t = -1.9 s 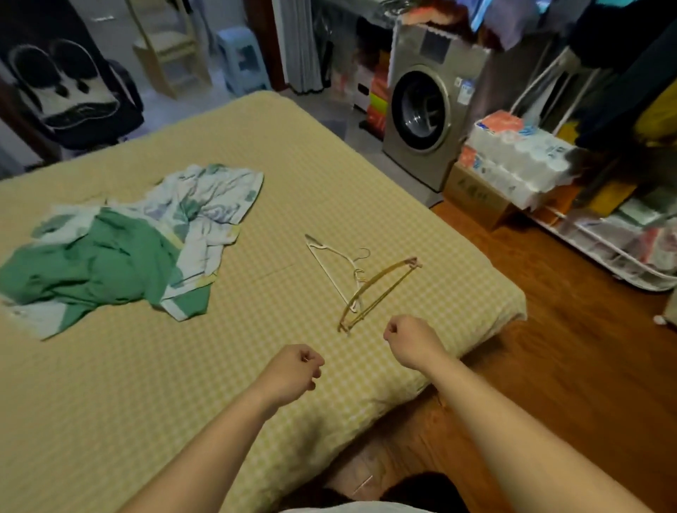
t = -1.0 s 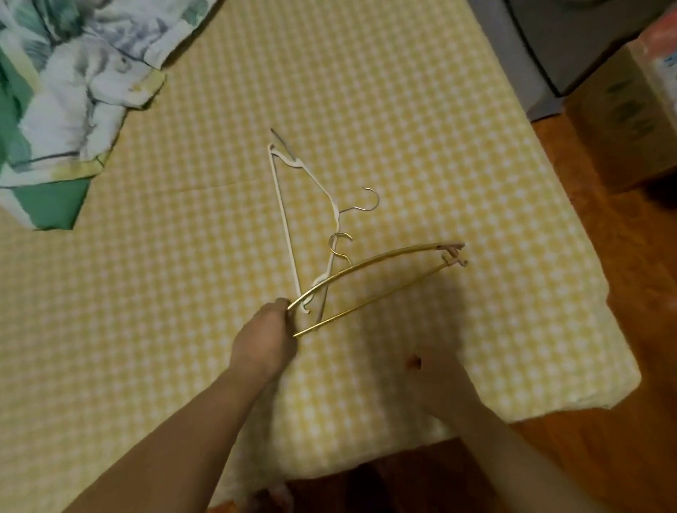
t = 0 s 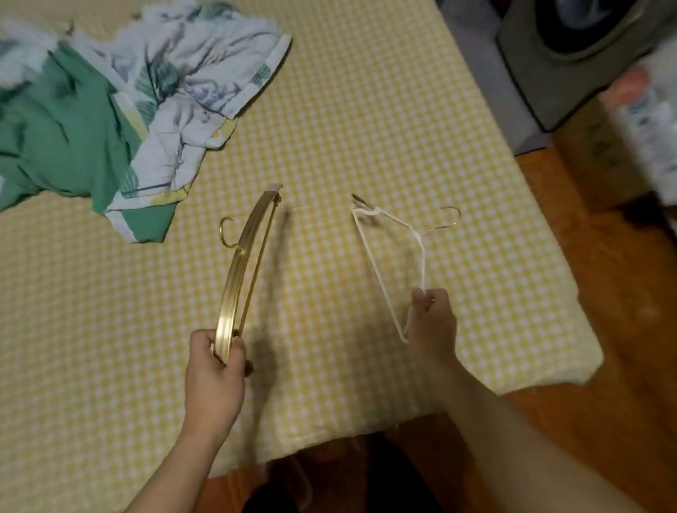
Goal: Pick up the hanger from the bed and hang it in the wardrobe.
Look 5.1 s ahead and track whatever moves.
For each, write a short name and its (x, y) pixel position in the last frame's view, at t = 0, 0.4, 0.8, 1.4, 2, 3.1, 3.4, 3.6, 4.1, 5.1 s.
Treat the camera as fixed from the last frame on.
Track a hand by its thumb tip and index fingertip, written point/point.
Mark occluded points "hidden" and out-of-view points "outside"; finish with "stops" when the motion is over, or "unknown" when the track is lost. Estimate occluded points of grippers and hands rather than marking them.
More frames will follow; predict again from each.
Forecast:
gold metal hanger: (245, 264) (428, 354) outside hidden hidden hidden hidden hidden hidden hidden
white plastic hanger: (397, 259) (584, 420) hidden hidden hidden hidden hidden hidden hidden hidden
left hand: (237, 339)/(230, 338) (354, 390)/(383, 341) outside unknown
right hand: (418, 289)/(417, 302) outside/(627, 509) unknown

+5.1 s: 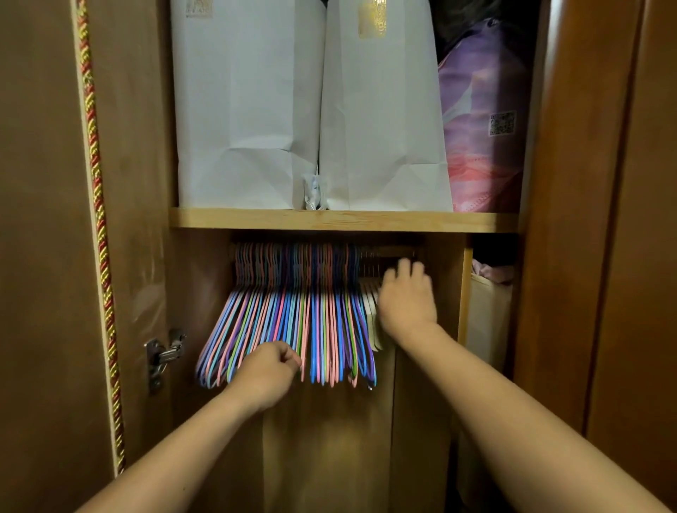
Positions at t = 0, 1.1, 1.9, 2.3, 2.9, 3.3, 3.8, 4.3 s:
bunch of colourful thin hangers: (291, 323) (289, 323) (284, 322) (288, 326) (293, 324) (301, 324) (308, 325) (313, 323)
bunch of cream plastic hangers: (371, 315) (396, 302) (414, 315) (400, 314) stops
left hand: (295, 356)/(300, 366) (321, 347)/(318, 342) (335, 355)/(316, 326) (340, 365)/(330, 319) (302, 334)/(291, 294) (319, 306)/(309, 284) (301, 296)/(292, 284) (296, 327)/(288, 307)
right hand: (389, 298)/(395, 277) (355, 313)/(362, 300) (370, 314)/(374, 288) (350, 324)/(354, 307) (341, 323)/(352, 303) (345, 314)/(352, 309) (330, 320)/(344, 292) (333, 343)/(348, 321)

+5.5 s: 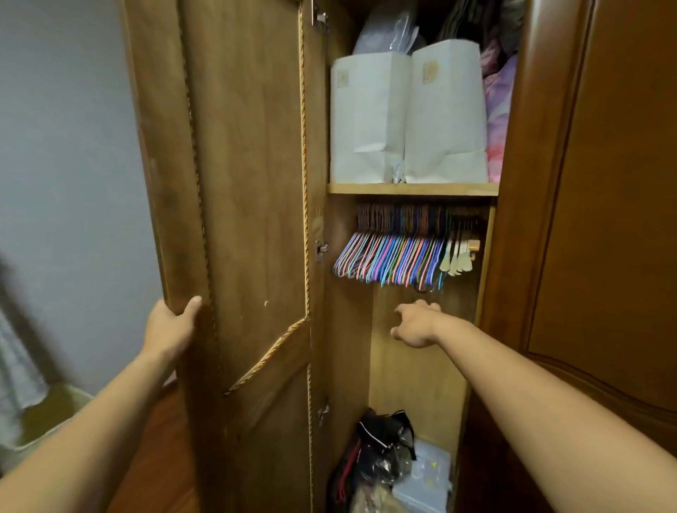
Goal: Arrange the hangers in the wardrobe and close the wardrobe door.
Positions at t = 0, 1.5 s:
wooden wardrobe door: (238, 243) (386, 221)
left hand: (199, 294)/(190, 296) (460, 284)/(466, 234)
right hand: (391, 325)/(401, 309) (541, 268)/(547, 231)

